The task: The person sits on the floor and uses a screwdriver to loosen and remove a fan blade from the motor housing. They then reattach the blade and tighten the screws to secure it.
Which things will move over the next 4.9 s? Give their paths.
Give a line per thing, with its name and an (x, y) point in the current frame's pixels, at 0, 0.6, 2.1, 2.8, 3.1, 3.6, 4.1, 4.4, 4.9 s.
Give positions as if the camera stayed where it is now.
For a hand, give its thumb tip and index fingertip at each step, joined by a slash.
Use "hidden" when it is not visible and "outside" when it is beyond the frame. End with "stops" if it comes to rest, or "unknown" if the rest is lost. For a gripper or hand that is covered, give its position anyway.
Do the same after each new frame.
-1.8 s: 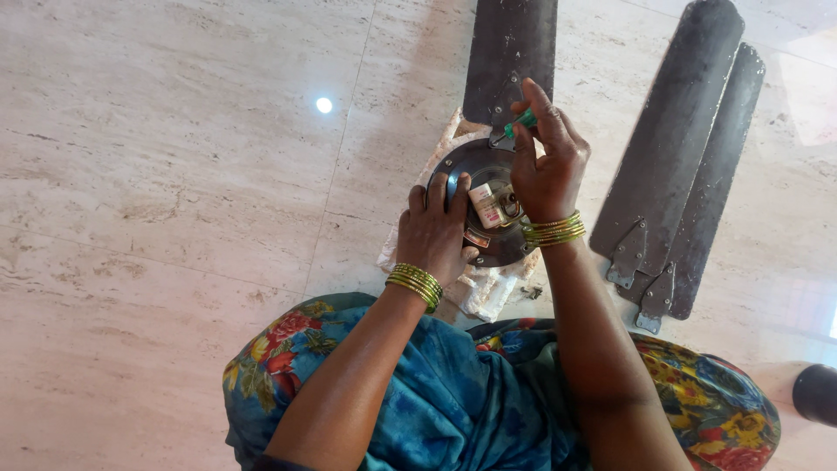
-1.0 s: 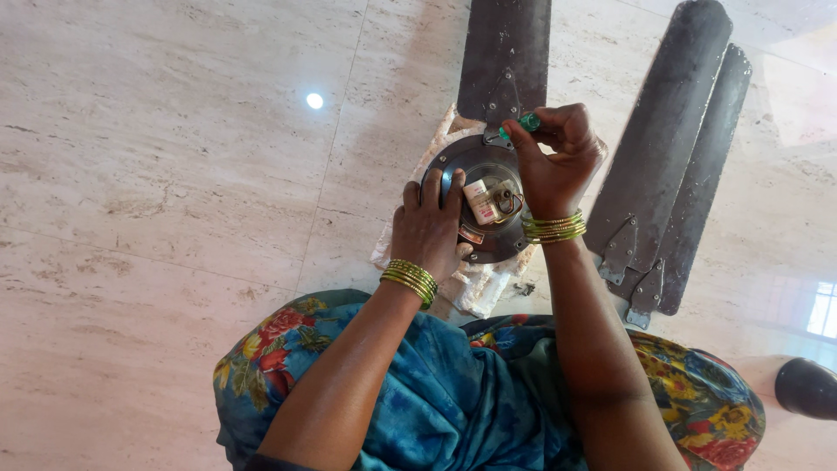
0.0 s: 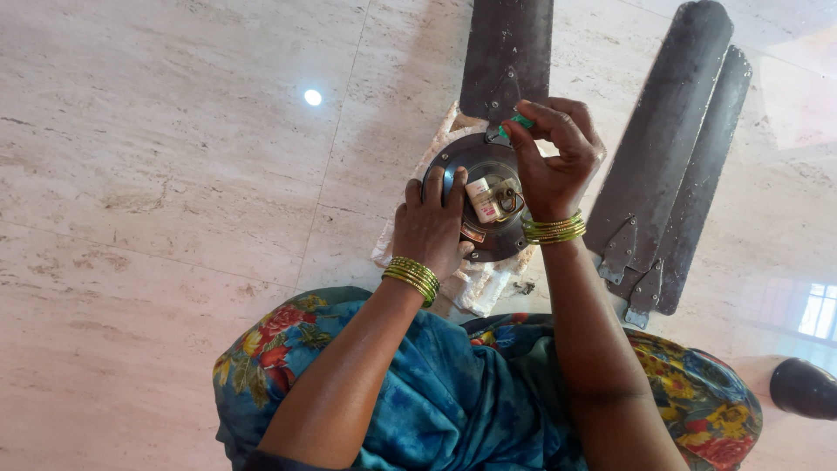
right hand: (507, 124)/(523, 102) (521, 117)/(537, 98) (524, 120)/(538, 98) (532, 117)/(544, 96) (525, 120)/(534, 102) (526, 118)/(536, 102) (530, 112)/(541, 94) (538, 114)/(545, 91) (543, 111)/(549, 90)

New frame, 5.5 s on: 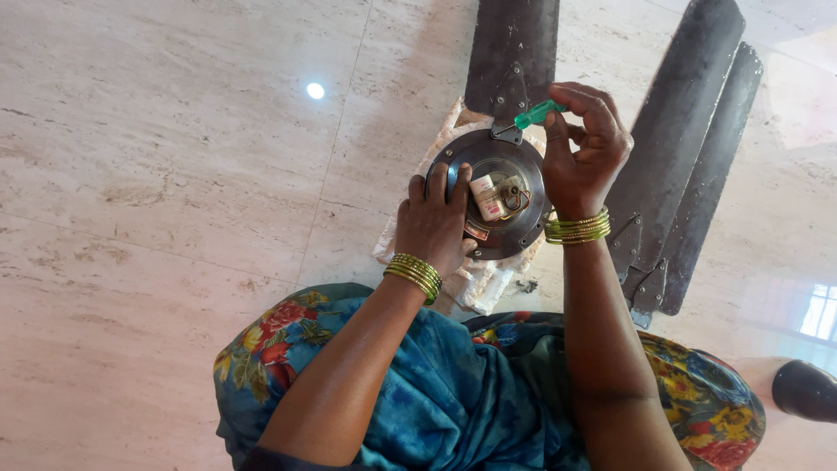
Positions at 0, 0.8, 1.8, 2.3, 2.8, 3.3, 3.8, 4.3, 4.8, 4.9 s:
green-handled screwdriver: (528, 118) (528, 121) (525, 121) (527, 120) (525, 117) (533, 117) (527, 128) (522, 137) (582, 172) (581, 170)
right hand: (546, 108)/(553, 91) (544, 111)/(556, 94) (533, 114)/(551, 98) (535, 118)/(550, 105) (537, 115)/(549, 99) (553, 106)/(569, 97) (593, 97)/(563, 95) (497, 134)/(497, 119) stops

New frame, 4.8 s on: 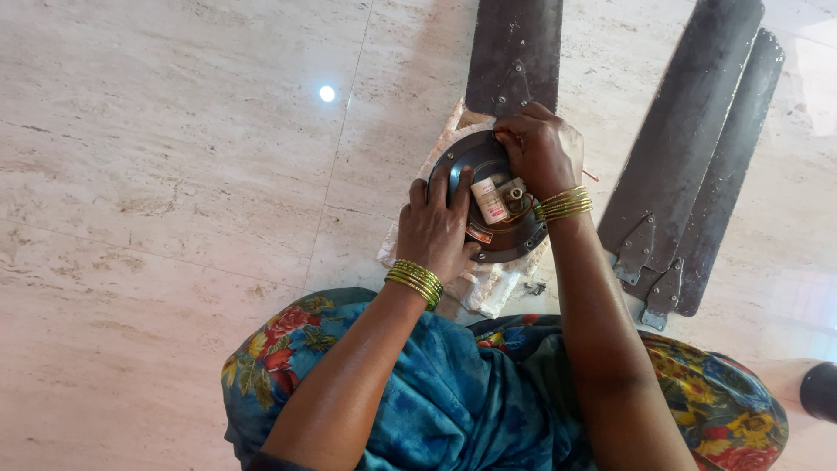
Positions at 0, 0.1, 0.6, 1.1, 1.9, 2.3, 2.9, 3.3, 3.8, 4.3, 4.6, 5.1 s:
green-handled screwdriver: (586, 174) (584, 172) (534, 134) hidden hidden hidden hidden (629, 184) (598, 251) (556, 334) (532, 322) (531, 308)
dark brown fan blade: (515, 42) (515, 42) (515, 42) (515, 42) (515, 42) (515, 42) (540, 12) (560, 33) (372, 110) (199, 99) (212, 95) (220, 107)
small metal screw: (497, 131) (496, 133) (510, 129) (587, 170) (542, 267) hidden hidden hidden hidden hidden hidden hidden
left hand: (475, 251)/(466, 167) (474, 250)/(464, 167) (474, 251)/(463, 167) (472, 253)/(469, 173) (455, 254)/(458, 179) (460, 257)/(462, 185) (455, 200)/(433, 147) (481, 187)/(451, 129) (398, 165)/(383, 148) (255, 142)/(250, 149) (262, 135)/(258, 135) (266, 137)/(265, 146)
right hand: (498, 136)/(500, 128) (497, 135)/(500, 129) (514, 130)/(522, 120) (588, 157)/(593, 155) (546, 261)/(554, 264) (591, 152)/(587, 157) (560, 103)/(564, 114) (616, 126)/(615, 142) (559, 244)/(559, 233) (469, 280)/(542, 235) (457, 260)/(530, 221) (455, 249)/(526, 210)

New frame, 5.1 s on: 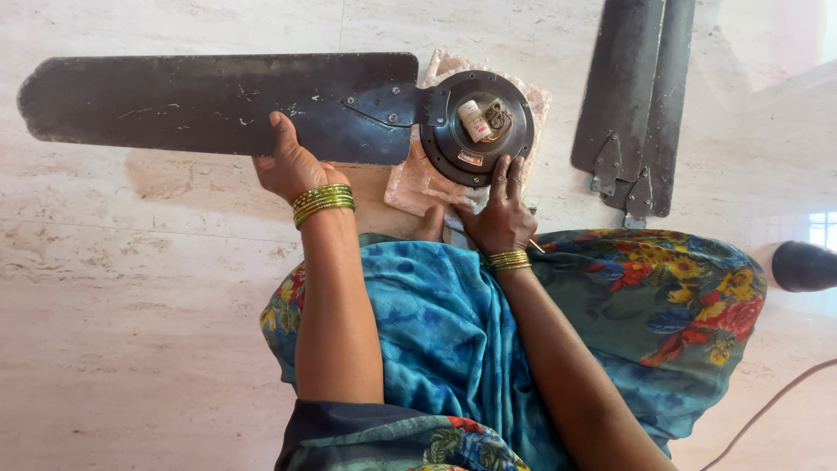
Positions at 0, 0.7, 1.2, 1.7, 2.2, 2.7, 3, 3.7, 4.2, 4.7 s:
green-handled screwdriver: (534, 243) (528, 234) (526, 225) (523, 215) (539, 213) (523, 225) (564, 212) (574, 176) (569, 176) (565, 178)
dark brown fan blade: (229, 106) (228, 110) (241, 140) (350, 130) (400, 129) (366, 215) (322, 202) (281, 207) (290, 192) (293, 186)
left hand: (277, 109)/(275, 126) (287, 117)/(275, 121) (316, 140)/(308, 152) (396, 157)/(373, 146) (455, 213)/(452, 143) (434, 253)/(465, 153) (397, 225)/(423, 120) (377, 221)/(388, 117) (368, 216)/(385, 113) (363, 213)/(383, 109)
right hand: (454, 207)/(509, 154) (452, 191)/(512, 140) (477, 185)/(513, 147) (525, 159)/(511, 172) (545, 155)/(536, 168) (520, 168)/(503, 184) (540, 158)/(526, 162) (553, 167)/(555, 162) (549, 169)/(550, 164) (545, 171)/(546, 167)

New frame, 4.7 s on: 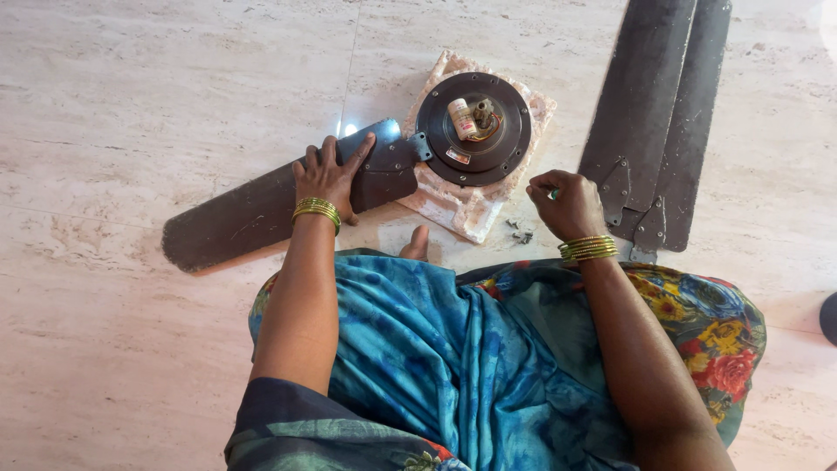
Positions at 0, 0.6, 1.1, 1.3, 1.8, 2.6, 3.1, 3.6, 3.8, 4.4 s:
green-handled screwdriver: (553, 195) (550, 199) (546, 195) (545, 193) (543, 193) (607, 237) (605, 236) (601, 240) (607, 244) (601, 240)
dark brown fan blade: (290, 201) (294, 205) (307, 192) (307, 192) (307, 192) (307, 192) (307, 192) (307, 192) (307, 179) (290, 185)
left hand: (356, 226)/(371, 133) (381, 223)/(369, 132) (468, 402)/(508, 403) (477, 356)/(508, 356) (435, 254)/(451, 245) (407, 256)/(414, 243) (360, 202)/(360, 182) (387, 206)/(374, 126) (386, 217)/(373, 120) (368, 218)/(370, 120)
right hand: (530, 188)/(535, 183) (529, 194)/(532, 189) (530, 188)/(534, 185) (530, 186)/(536, 183) (530, 188)/(535, 182) (526, 215)/(531, 203) (515, 227)/(531, 218) (520, 229)/(529, 224) (525, 230)/(531, 223) (513, 227)/(524, 217)

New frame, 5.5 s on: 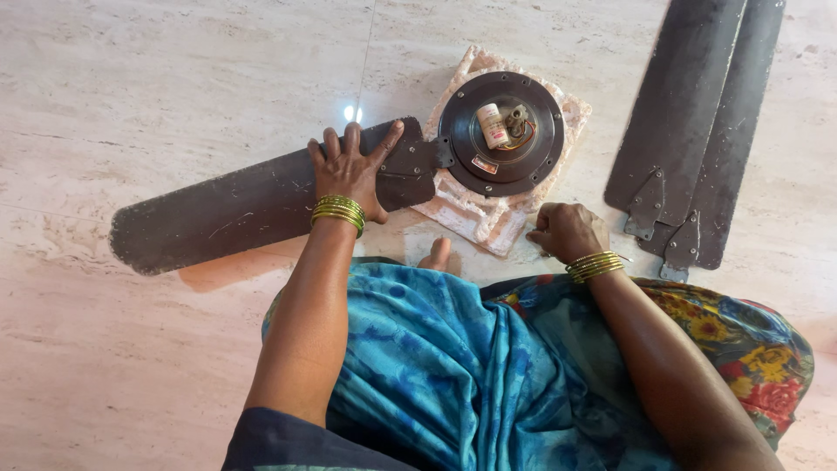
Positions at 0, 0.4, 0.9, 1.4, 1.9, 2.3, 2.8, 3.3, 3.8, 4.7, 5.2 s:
green-handled screwdriver: (619, 256) (619, 256) (624, 257) (625, 255) (606, 238) (589, 224) (567, 204) (487, 142) (517, 83) (511, 81) (509, 83)
dark brown fan blade: (275, 199) (283, 201) (283, 204) (278, 216) (268, 214) (268, 214) (264, 220) (247, 224) (236, 224) stops
left hand: (384, 224)/(401, 123) (385, 223)/(399, 119) (385, 223)/(398, 121) (385, 225)/(394, 121) (380, 225)/(392, 123) (378, 224)/(391, 121) (368, 194)/(392, 119) (368, 181)/(391, 120) (368, 164)/(386, 114) (372, 159)/(391, 110) (369, 159)/(391, 108)
right hand: (530, 237)/(545, 232) (532, 235)/(542, 230) (542, 233)/(541, 226) (544, 231)/(547, 220) (548, 223)/(550, 215) (552, 218)/(553, 211) (544, 202)/(545, 195) (461, 144)/(459, 137) (437, 109)/(436, 119) (441, 110)/(441, 118) (442, 110)/(449, 116)

